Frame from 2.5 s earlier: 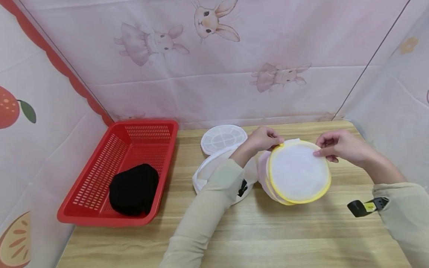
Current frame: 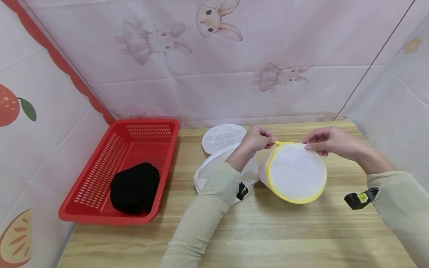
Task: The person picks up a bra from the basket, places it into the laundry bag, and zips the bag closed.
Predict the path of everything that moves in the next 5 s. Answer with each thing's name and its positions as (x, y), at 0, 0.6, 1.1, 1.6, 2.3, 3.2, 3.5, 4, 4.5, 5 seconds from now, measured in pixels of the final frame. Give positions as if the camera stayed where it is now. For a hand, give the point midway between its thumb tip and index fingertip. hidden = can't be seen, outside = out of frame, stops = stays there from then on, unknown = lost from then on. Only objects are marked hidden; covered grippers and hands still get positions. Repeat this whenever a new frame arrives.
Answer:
left hand: (272, 140) (270, 141) (269, 143) (262, 144) (263, 141) (271, 141) (271, 141) (266, 142) (261, 142) (259, 140)
right hand: (301, 147) (301, 152) (303, 149) (313, 148) (307, 155) (291, 146) (292, 149) (298, 145) (309, 141) (312, 145)

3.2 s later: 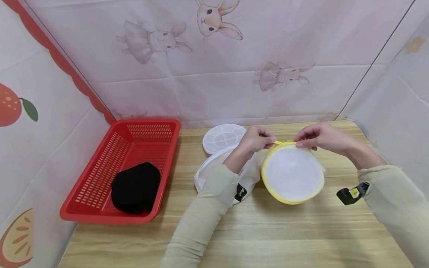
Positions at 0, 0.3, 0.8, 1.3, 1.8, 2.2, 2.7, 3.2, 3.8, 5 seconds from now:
yellow-rimmed mesh laundry bag: (293, 173) (291, 175) (295, 172) (299, 167) (298, 166) (292, 169) (294, 171) (293, 176) (294, 177) (294, 166)
left hand: (272, 140) (272, 140) (267, 141) (262, 141) (260, 139) (261, 137) (268, 138) (273, 143) (273, 144) (257, 140)
right hand: (292, 144) (293, 147) (300, 144) (310, 140) (313, 143) (309, 149) (294, 145) (287, 149) (290, 148) (311, 145)

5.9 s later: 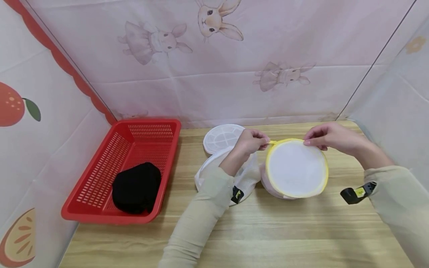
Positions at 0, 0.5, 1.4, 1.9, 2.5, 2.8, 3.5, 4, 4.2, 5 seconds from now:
yellow-rimmed mesh laundry bag: (296, 169) (297, 173) (299, 173) (299, 173) (300, 170) (299, 169) (298, 169) (298, 170) (298, 171) (304, 174)
left hand: (266, 140) (271, 142) (273, 143) (271, 144) (261, 146) (257, 146) (257, 146) (260, 144) (262, 144) (271, 143)
right hand: (300, 143) (289, 144) (293, 144) (295, 144) (305, 141) (308, 140) (307, 142) (300, 141) (296, 142) (285, 145)

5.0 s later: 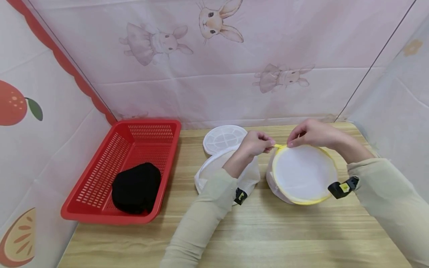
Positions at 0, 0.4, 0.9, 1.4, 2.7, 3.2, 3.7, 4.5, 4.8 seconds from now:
yellow-rimmed mesh laundry bag: (303, 174) (303, 175) (304, 174) (304, 175) (301, 166) (299, 165) (302, 159) (300, 165) (300, 169)
left hand: (271, 143) (272, 143) (274, 144) (273, 146) (266, 144) (268, 146) (270, 157) (271, 158) (271, 162)
right hand: (285, 146) (285, 148) (287, 144) (290, 143) (308, 136) (312, 135) (323, 138) (324, 154) (321, 158)

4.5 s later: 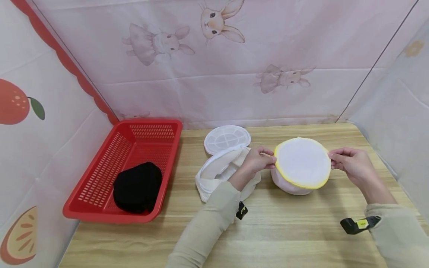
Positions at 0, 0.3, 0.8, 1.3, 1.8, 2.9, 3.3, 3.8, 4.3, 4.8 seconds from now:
left hand: (272, 158) (272, 163) (272, 165) (272, 166) (271, 168) (250, 158) (237, 158) (228, 160) (219, 156) (210, 154)
right hand: (325, 154) (322, 159) (323, 158) (323, 159) (322, 161) (311, 155) (299, 157) (285, 158) (264, 158) (248, 161)

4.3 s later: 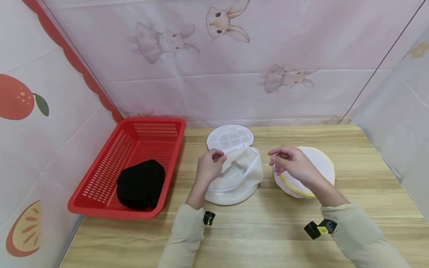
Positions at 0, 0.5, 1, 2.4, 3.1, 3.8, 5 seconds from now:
left hand: (222, 155) (213, 153) (206, 151) (158, 129) (138, 143) (129, 158) (143, 162)
right hand: (267, 157) (251, 160) (246, 165) (252, 167) stops

